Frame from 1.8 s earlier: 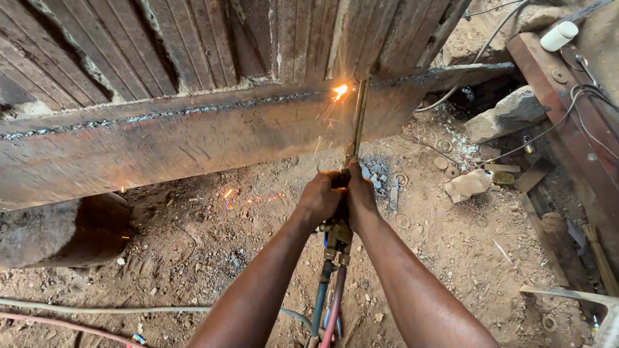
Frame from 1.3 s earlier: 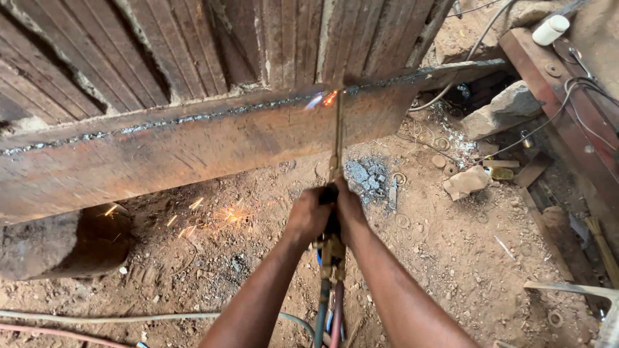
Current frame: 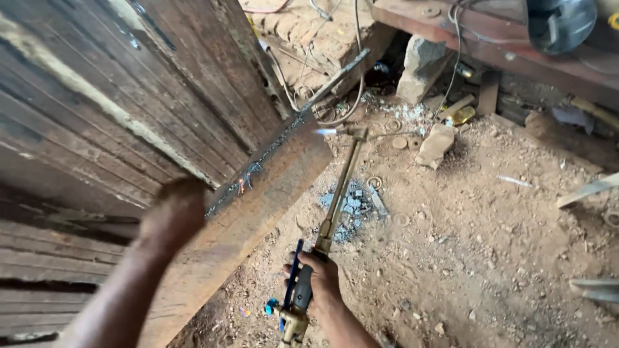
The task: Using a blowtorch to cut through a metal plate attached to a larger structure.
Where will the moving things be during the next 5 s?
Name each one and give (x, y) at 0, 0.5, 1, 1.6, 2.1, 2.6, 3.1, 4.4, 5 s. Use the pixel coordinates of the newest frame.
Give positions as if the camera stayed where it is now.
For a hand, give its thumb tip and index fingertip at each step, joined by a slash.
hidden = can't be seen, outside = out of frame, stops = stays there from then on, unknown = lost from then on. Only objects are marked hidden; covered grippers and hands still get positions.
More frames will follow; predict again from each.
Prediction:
brass cutting torch: (323, 237) (308, 231) (288, 217) stops
left hand: (193, 198)/(195, 191) (158, 168)/(153, 115) (168, 172)/(154, 120) (168, 176)/(154, 124) (171, 176)/(156, 127) (173, 177)/(157, 126) (172, 177)/(156, 127) (175, 182)/(164, 129) (171, 176)/(156, 125)
right hand: (299, 254)/(300, 252) (284, 248)/(288, 239) (265, 233)/(271, 224) stops

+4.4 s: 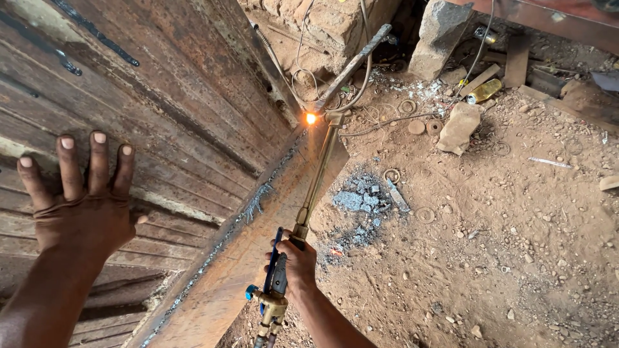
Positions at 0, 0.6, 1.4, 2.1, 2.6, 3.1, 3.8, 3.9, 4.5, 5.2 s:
left hand: (164, 206)/(141, 145) (156, 207)/(126, 147) (157, 205)/(128, 147) (156, 207)/(130, 143) (159, 208)/(127, 147) (159, 209)/(130, 147) (158, 204)/(139, 143) (141, 210)/(127, 148) (158, 207)/(128, 147) (161, 208)/(131, 148)

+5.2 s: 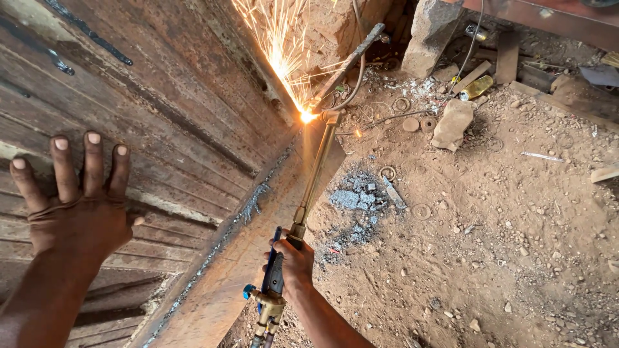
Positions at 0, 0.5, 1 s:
left hand: (153, 209)/(119, 150) (154, 208)/(122, 150) (157, 206)/(138, 146)

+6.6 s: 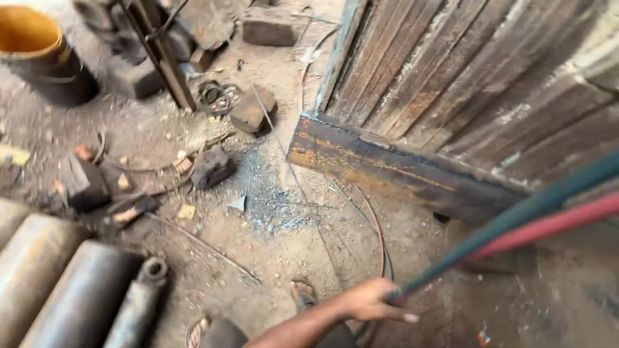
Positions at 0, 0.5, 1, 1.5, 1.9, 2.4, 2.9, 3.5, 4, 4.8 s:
brass cutting torch: hidden hidden outside (448, 168) (429, 156) (437, 152) stops
red and blue gas hose pair: (464, 253) (280, 190) (260, 225) (323, 247) (342, 223) (376, 216) (375, 219) stops
left hand: (413, 324)/(387, 312) (117, 233)/(131, 228) (73, 204)/(85, 196) (203, 128)/(205, 129) (412, 126)/(405, 128) (437, 155)/(426, 156) (427, 156)/(421, 157) (409, 148)/(406, 158) (390, 186)/(396, 188) (388, 166)/(391, 176)

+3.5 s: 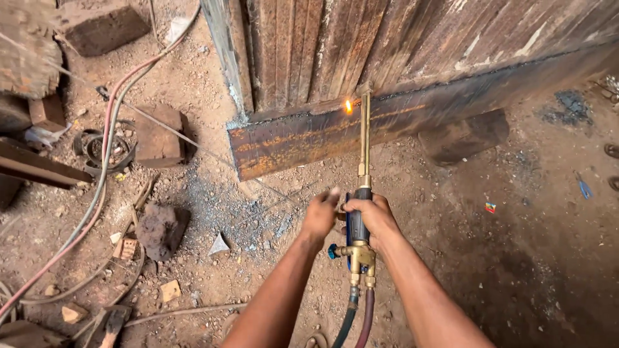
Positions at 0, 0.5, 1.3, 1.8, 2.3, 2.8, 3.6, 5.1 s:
left hand: (339, 193)/(341, 197) (349, 252)/(357, 248) (334, 245)/(344, 245) (336, 231)/(334, 228) (364, 241)/(353, 219) (361, 244)/(354, 217) (359, 243)/(352, 214) (360, 242)/(351, 219)

